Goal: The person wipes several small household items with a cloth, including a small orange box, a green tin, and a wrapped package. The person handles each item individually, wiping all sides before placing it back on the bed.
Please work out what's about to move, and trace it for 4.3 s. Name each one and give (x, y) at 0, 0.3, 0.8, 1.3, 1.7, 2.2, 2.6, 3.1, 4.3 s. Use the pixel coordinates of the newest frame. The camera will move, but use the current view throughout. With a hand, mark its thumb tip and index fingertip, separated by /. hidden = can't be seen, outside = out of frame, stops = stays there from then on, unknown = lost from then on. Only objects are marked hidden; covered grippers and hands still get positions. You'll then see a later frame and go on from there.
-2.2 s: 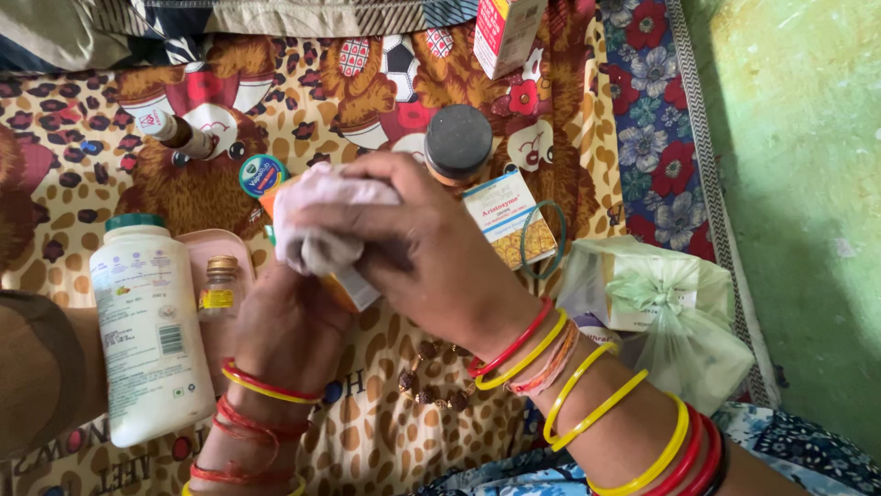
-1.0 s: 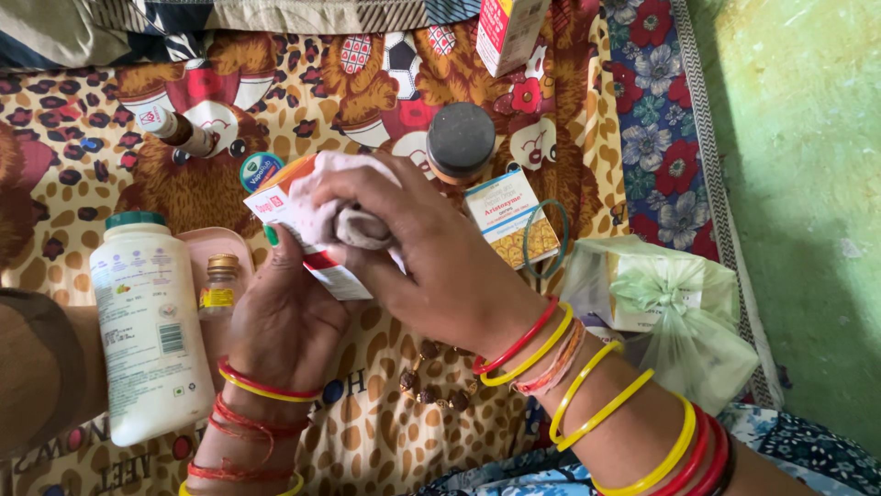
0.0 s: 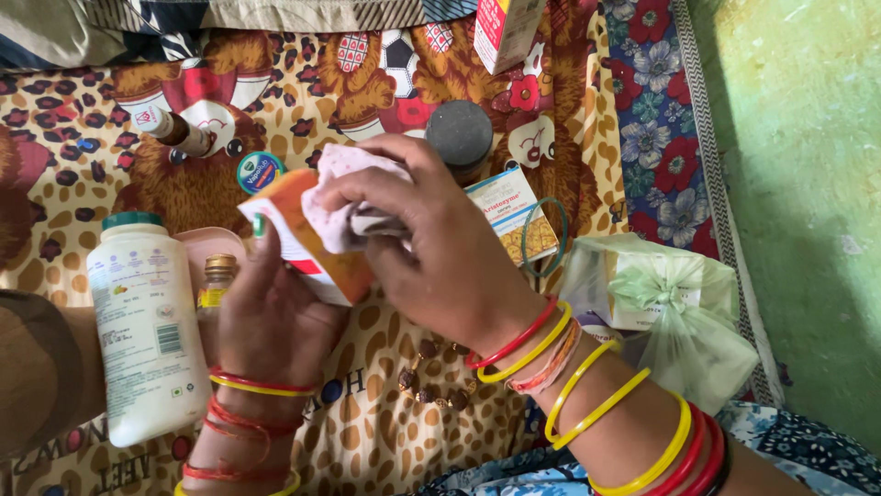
pale pink dotted cloth: (351, 200) (338, 211) (348, 268) (341, 200) (337, 218) (338, 279) (348, 196) (321, 261) (321, 270)
small orange and white medicine box: (306, 238) (316, 248) (268, 237) (295, 241) (307, 245) (261, 233) (296, 243) (264, 218) (278, 233)
left hand: (262, 230)/(308, 188) (278, 234)/(317, 197) (254, 233)/(286, 210) (262, 223)/(308, 188) (269, 227)/(317, 189) (221, 239)/(257, 201) (258, 226)/(303, 194) (228, 230)/(278, 188) (238, 227)/(308, 203)
right hand: (381, 243)/(329, 201) (360, 264)/(313, 211) (380, 303)/(341, 280) (368, 230)/(334, 171) (364, 253)/(306, 190) (376, 307)/(329, 290) (373, 227)/(334, 161) (371, 292)/(294, 258) (368, 298)/(303, 291)

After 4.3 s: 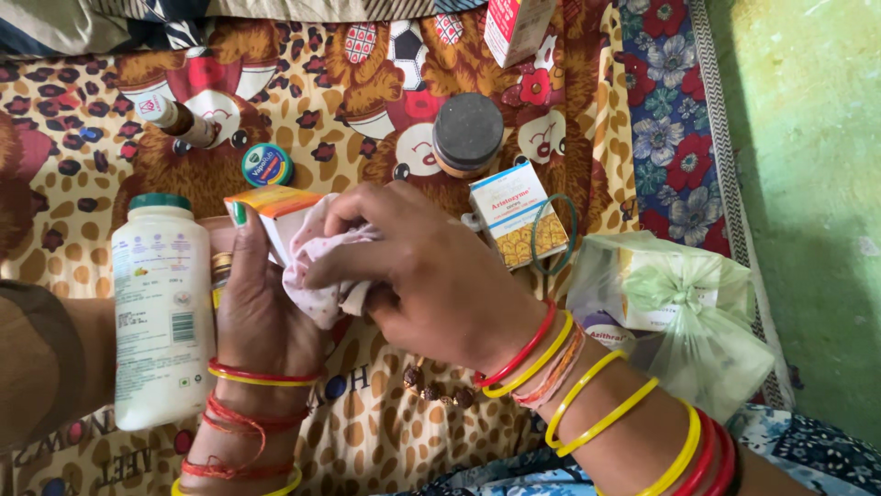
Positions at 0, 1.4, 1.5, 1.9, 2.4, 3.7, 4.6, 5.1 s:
pale pink dotted cloth: (325, 262) (349, 205) (371, 205) (377, 201) (372, 209) (329, 219) (277, 231) (280, 241)
small orange and white medicine box: (279, 223) (272, 215) (267, 216) (244, 217) (273, 235) (268, 250) (209, 231) (209, 231)
left hand: (239, 216)/(311, 193) (257, 224)/(227, 169) (262, 221)/(212, 161) (287, 235)/(136, 147) (310, 263)/(233, 177) (310, 257)/(266, 191) (294, 280)/(220, 184) (259, 270)/(173, 189)
right hand: (372, 291)/(306, 283) (386, 249)/(326, 222) (402, 236)/(341, 215) (417, 227)/(360, 200) (407, 236)/(351, 210) (367, 244)/(310, 212) (324, 259)/(251, 218) (325, 268)/(266, 225)

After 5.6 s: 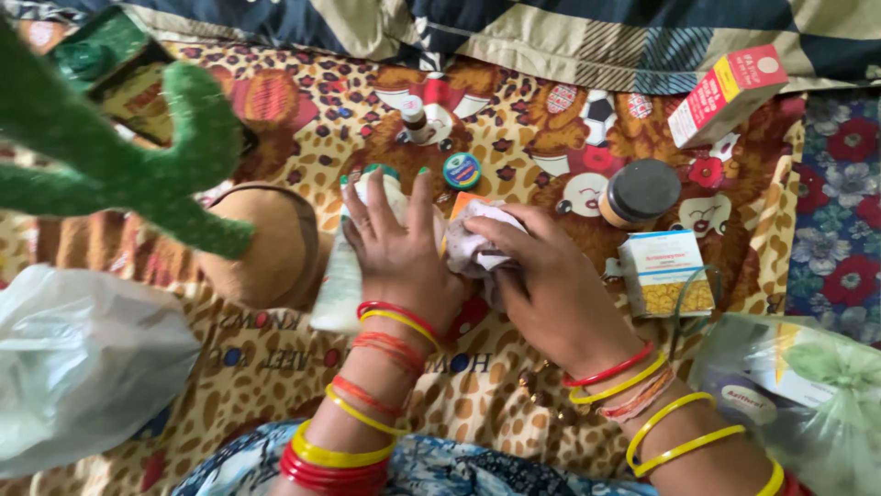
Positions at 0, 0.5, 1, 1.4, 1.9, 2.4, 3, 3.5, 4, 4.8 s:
pale pink dotted cloth: (479, 240) (470, 259) (448, 269) (447, 261) (456, 241) (451, 245) (312, 145) (295, 132) (310, 137) (314, 153)
plush cactus toy in brown pot: (172, 207) (172, 207) (172, 207) (265, 115) (337, 79) (354, 83) (367, 79) stops
green Figaro olive oil tin: (140, 94) (140, 94) (140, 94) (140, 94) (140, 94) (140, 94) (140, 94) (140, 94) (140, 94) (184, 70)
left hand: (456, 263)/(419, 176) (429, 273)/(385, 194) (355, 236)/(232, 244) (348, 223)/(263, 172) (363, 174)/(308, 121) (358, 191)/(294, 127) (313, 174)/(203, 120) (297, 168)/(197, 126) (268, 108)/(137, 69) (205, 115)/(144, 24)
right hand: (503, 272)/(471, 223) (501, 291)/(460, 244) (481, 296)/(440, 248) (480, 294)/(436, 244) (486, 275)/(448, 226) (481, 277)/(442, 228) (356, 169)/(306, 111) (329, 152)/(290, 115) (307, 172)/(301, 118) (330, 187)/(313, 132)

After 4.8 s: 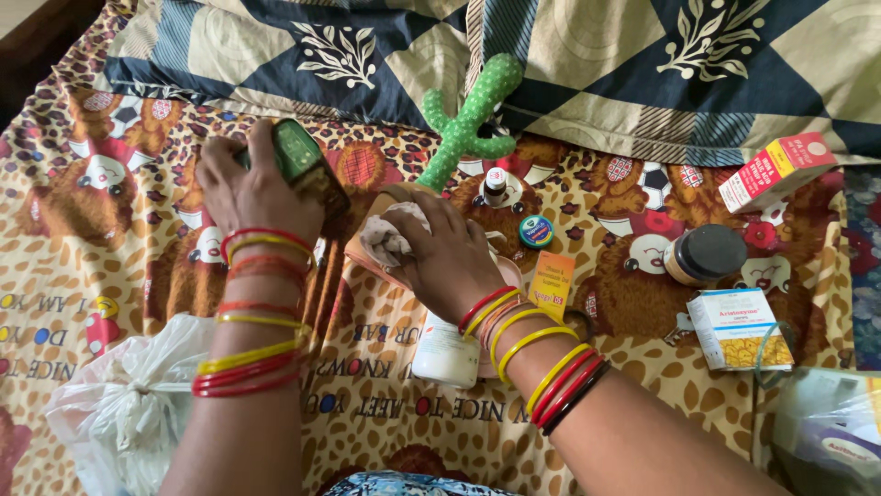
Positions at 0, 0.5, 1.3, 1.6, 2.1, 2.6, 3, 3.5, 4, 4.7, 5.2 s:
pale pink dotted cloth: (391, 234) (411, 256) (633, 305) (710, 294) (658, 248) (687, 231) (619, 291) (645, 236) (691, 238) (678, 237) (662, 252)
green Figaro olive oil tin: (300, 168) (295, 202) (551, 254) (592, 284) (544, 270) (548, 279) (576, 337) (575, 292) (555, 293) (584, 291) (542, 278)
left hand: (299, 197)/(264, 125) (326, 211)/(267, 166) (585, 276)/(456, 195) (628, 312)/(520, 215) (593, 293)/(546, 228) (588, 298)/(529, 225) (663, 322)/(604, 264) (628, 306)/(583, 258) (596, 315)/(552, 259) (612, 321)/(582, 261) (602, 301)/(553, 255)
right hand: (402, 265)/(392, 215) (429, 291)/(407, 244) (658, 329)/(632, 267) (723, 301)/(726, 242) (670, 292)/(681, 232) (682, 277)/(707, 209) (620, 323)/(620, 257) (659, 256)/(666, 214) (706, 242)/(705, 210) (700, 260)/(667, 231) (670, 276)/(645, 264)

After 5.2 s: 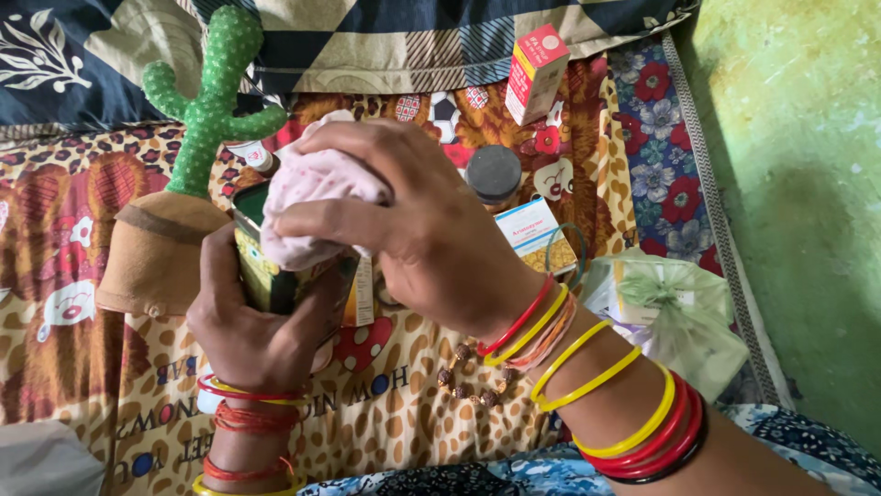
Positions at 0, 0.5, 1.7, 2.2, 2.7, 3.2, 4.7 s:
pale pink dotted cloth: (317, 200) (342, 178) (358, 174) (257, 198) (298, 240) (371, 269) (389, 234)
green Figaro olive oil tin: (275, 259) (286, 249) (315, 247) (289, 298) (309, 266) (285, 256) (254, 249)
left hand: (334, 263)/(268, 231) (332, 264)/(269, 224) (350, 267)/(284, 215) (271, 227)/(236, 207) (220, 241)/(264, 216) (204, 235)/(230, 229) (120, 235)/(168, 208)
right hand: (347, 221)/(291, 220) (383, 197)/(335, 217) (406, 198)/(347, 149) (293, 254)/(254, 173) (317, 300)/(271, 250) (418, 279)/(373, 281) (416, 234)/(380, 237)

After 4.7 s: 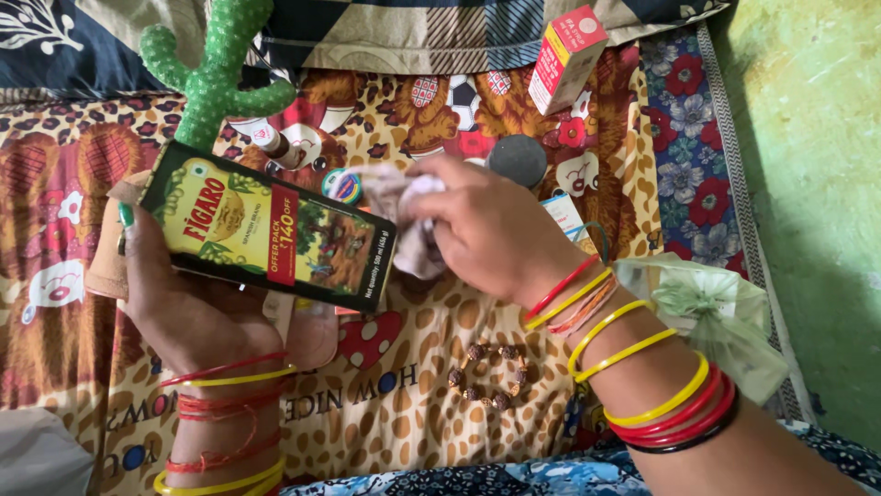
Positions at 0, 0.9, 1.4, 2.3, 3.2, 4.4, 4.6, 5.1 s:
pale pink dotted cloth: (409, 220) (368, 248) (413, 191) (411, 253) (400, 212) (334, 263) (353, 209) (402, 136)
green Figaro olive oil tin: (266, 230) (294, 238) (312, 239) (278, 241) (353, 233) (362, 258) (391, 293) (414, 282)
left hand: (123, 211)/(174, 183) (177, 223)/(219, 191) (185, 228)/(229, 194) (136, 244)/(173, 197) (305, 219)/(312, 190) (307, 215)/(359, 190) (319, 244)/(358, 226) (355, 231)/(414, 231)
right hand: (438, 221)/(399, 222) (405, 291)/(357, 278) (425, 210)/(391, 200) (442, 273)/(395, 272) (368, 263)/(381, 170) (335, 318)/(305, 244) (345, 262)/(339, 174) (397, 164)/(385, 109)

